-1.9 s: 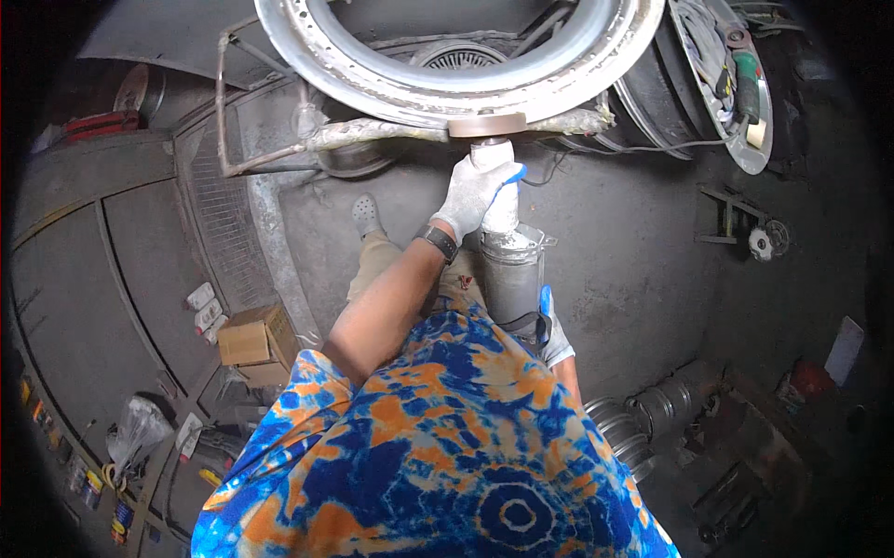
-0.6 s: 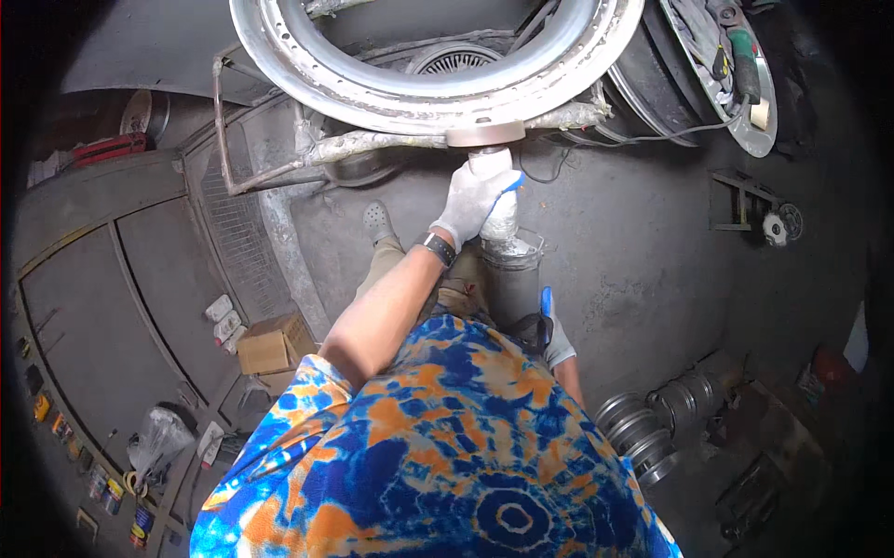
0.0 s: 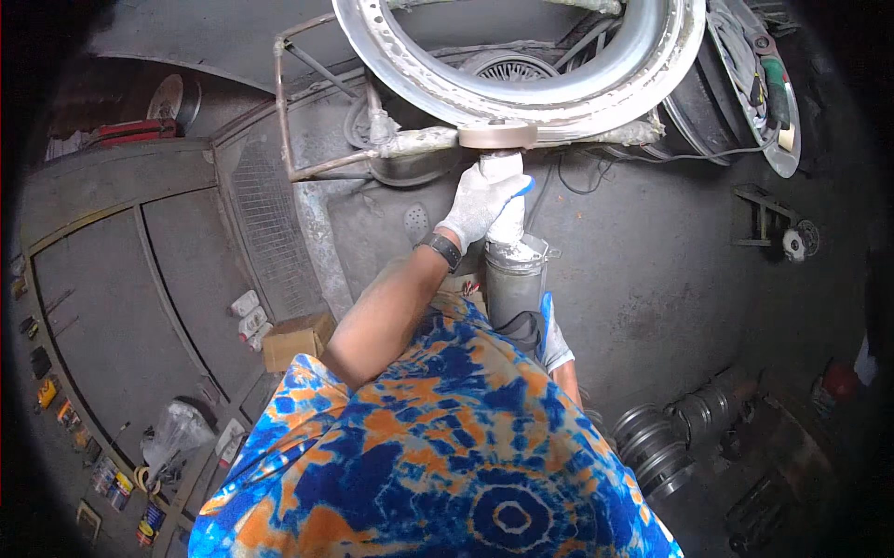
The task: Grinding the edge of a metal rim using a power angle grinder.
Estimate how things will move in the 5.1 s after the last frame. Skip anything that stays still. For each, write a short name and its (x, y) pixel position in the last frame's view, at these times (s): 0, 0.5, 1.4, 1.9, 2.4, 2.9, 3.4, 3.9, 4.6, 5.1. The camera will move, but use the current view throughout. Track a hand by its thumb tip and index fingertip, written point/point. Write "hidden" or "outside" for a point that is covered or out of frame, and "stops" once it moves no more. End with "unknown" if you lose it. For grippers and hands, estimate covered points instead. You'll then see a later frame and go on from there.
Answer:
large grey grinder with white-taped neck: (513, 250) (494, 240) (511, 247) (514, 244) (559, 245) (562, 254) (539, 250) (565, 255) (548, 254) (528, 247)
left hand: (524, 179)/(522, 179) (501, 167)/(498, 168) (521, 175)/(517, 177) (526, 171)/(519, 175) (570, 174)/(564, 175) (575, 182)/(569, 177) (551, 176)/(545, 174) (578, 178)/(577, 179) (566, 179)/(566, 183) (538, 168)/(539, 171)
right hand: (547, 293)/(513, 299) (537, 283)/(506, 286) (551, 286)/(517, 293) (551, 287)/(519, 294) (594, 293)/(561, 307) (592, 301)/(553, 308) (581, 301)/(545, 309) (598, 319)/(562, 324) (575, 324)/(539, 329) (562, 309)/(525, 314)

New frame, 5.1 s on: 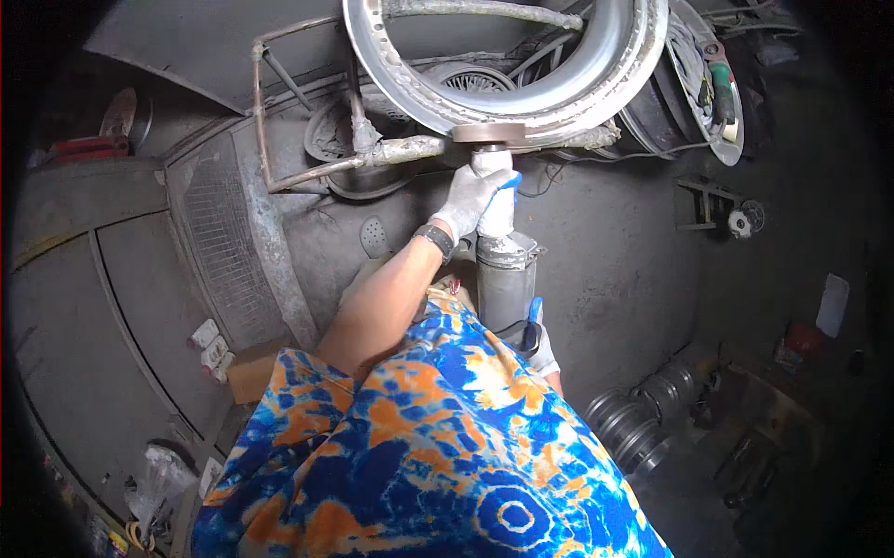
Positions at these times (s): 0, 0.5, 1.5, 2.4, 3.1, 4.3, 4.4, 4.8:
large grey grinder with white-taped neck: (503, 247) (548, 235) (586, 210) (592, 210) (580, 213) (564, 215) (568, 216) (575, 213)
left hand: (512, 172)/(511, 175) (561, 170)/(557, 172) (578, 149)/(576, 152) (589, 151)/(584, 152) (577, 150)/(572, 153) (554, 154)/(551, 158) (557, 154)/(554, 157) (567, 150)/(563, 154)
right hand: (538, 302)/(501, 312) (585, 284)/(553, 290) (627, 250)/(608, 255) (627, 247)/(605, 257) (619, 248)/(596, 260) stops

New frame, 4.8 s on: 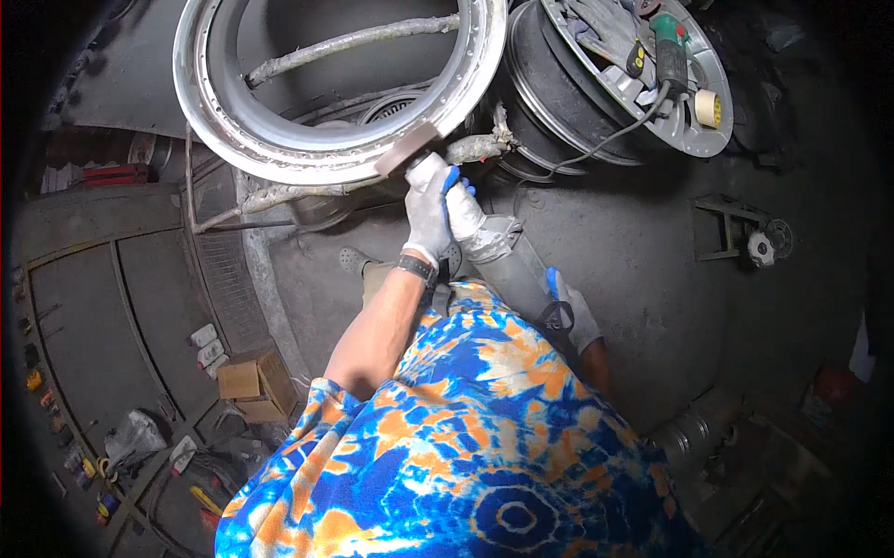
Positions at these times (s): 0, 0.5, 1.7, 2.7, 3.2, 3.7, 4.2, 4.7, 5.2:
large grey grinder with white-taped neck: (485, 237) (486, 234) (479, 234) (500, 232) (485, 233) (489, 233) (459, 248) (479, 249) (477, 253)
left hand: (445, 169)/(448, 172) (445, 167)/(451, 168) (439, 166)/(444, 168) (464, 153)/(471, 158) (450, 155)/(458, 162) (451, 154)/(460, 160) (414, 176)/(420, 179) (445, 172)/(448, 176) (440, 175)/(443, 177)
right hand: (555, 274)/(540, 286) (561, 268)/(546, 282) (558, 270)/(549, 277) (569, 312)/(577, 291) (565, 319)/(561, 291) (561, 304)/(561, 298) (537, 327)/(534, 289) (552, 314)/(548, 303) (545, 317)/(544, 304)

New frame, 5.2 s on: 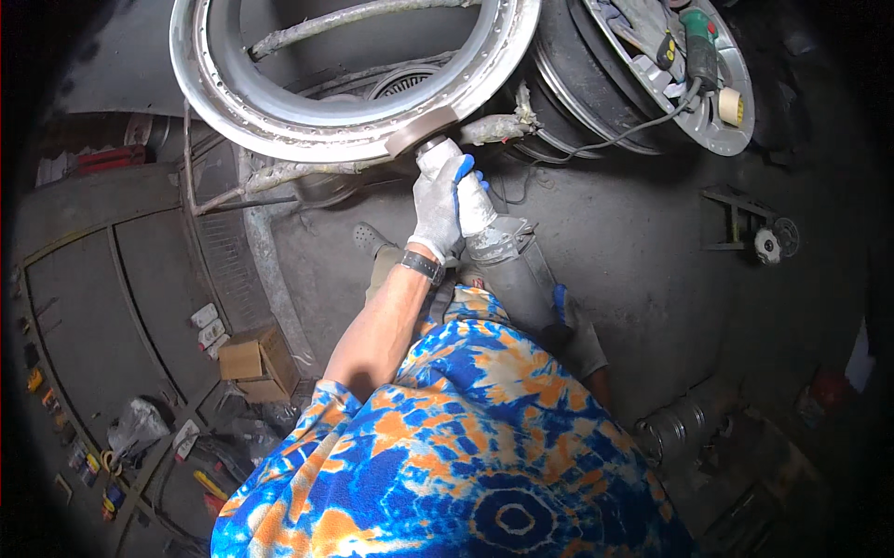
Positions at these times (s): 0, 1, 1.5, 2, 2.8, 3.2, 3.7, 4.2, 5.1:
large grey grinder with white-taped neck: (492, 239) (483, 242) (499, 237) (515, 230) (497, 241) (434, 263) (411, 261) (500, 252) (381, 259)
left hand: (459, 156)/(461, 159) (451, 161)/(452, 166) (470, 155)/(471, 159) (480, 146)/(484, 150) (476, 158)/(475, 162) (409, 181)/(410, 181) (382, 182)/(384, 183) (484, 171)/(479, 168) (349, 186)/(348, 184)
right hand: (557, 307)/(556, 293) (543, 318)/(552, 288) (572, 304)/(566, 290) (577, 310)/(579, 294) (559, 310)/(543, 303) (496, 324)/(477, 328) (486, 309)/(457, 324) (547, 297)/(530, 294) (448, 290)/(429, 303)

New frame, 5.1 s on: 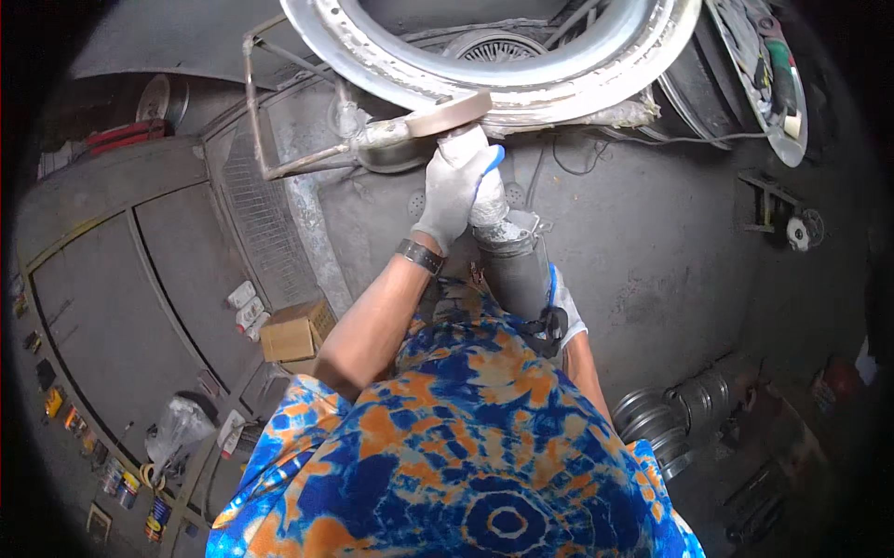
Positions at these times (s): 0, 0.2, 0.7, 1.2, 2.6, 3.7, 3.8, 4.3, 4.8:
large grey grinder with white-taped neck: (503, 230) (549, 235) (627, 229) (570, 236) (616, 224) (528, 249) (513, 248) (511, 237) (573, 234)
left hand: (495, 150)/(491, 148) (548, 155)/(546, 156) (643, 153)/(633, 144) (567, 157)/(562, 152) (618, 162)/(613, 157) (537, 177)/(533, 169) (518, 173)/(514, 169) (524, 164)/(515, 169) (590, 157)/(585, 152)
right hand: (557, 264)/(529, 276) (586, 270)/(555, 278) (650, 262)/(624, 261) (607, 265)/(583, 270) (656, 244)/(633, 246) (563, 284)/(543, 286) (551, 279)/(530, 281) (548, 273)/(524, 273) (599, 286)/(575, 285)

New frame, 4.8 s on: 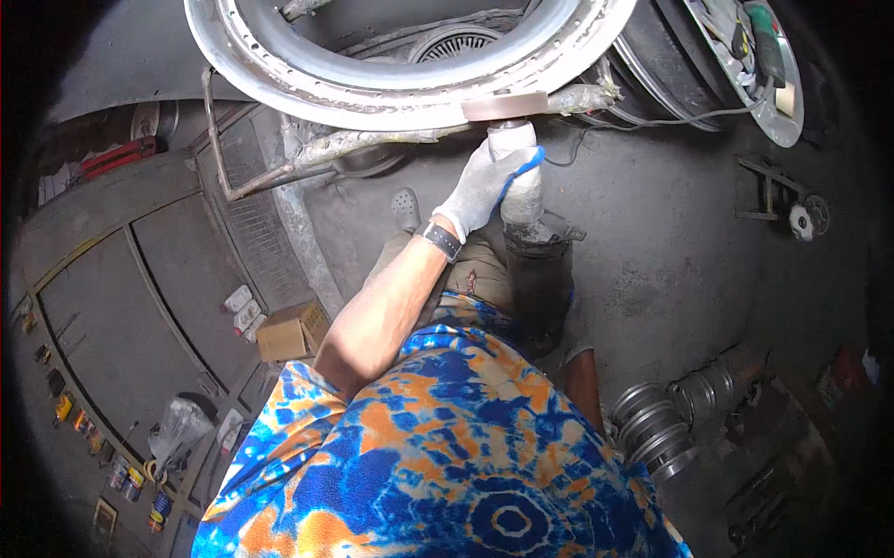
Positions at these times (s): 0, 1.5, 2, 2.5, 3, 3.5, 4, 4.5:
large grey grinder with white-taped neck: (534, 232) (456, 256) (444, 254) (401, 241) (449, 256) (422, 247) (479, 259) (482, 259)
left hand: (532, 151)/(529, 145) (455, 174)/(456, 162) (436, 173)/(440, 165) (387, 164)/(392, 158) (451, 186)/(454, 176) (399, 171)/(402, 161) (468, 180)/(471, 171) (459, 179)/(462, 169)
right hand: (572, 284)/(550, 283) (490, 318)/(473, 311) (478, 315)/(458, 306) (450, 293)/(431, 290) (481, 310)/(460, 302) (473, 293)/(452, 292) (521, 309)/(497, 305) (534, 304)/(513, 304)

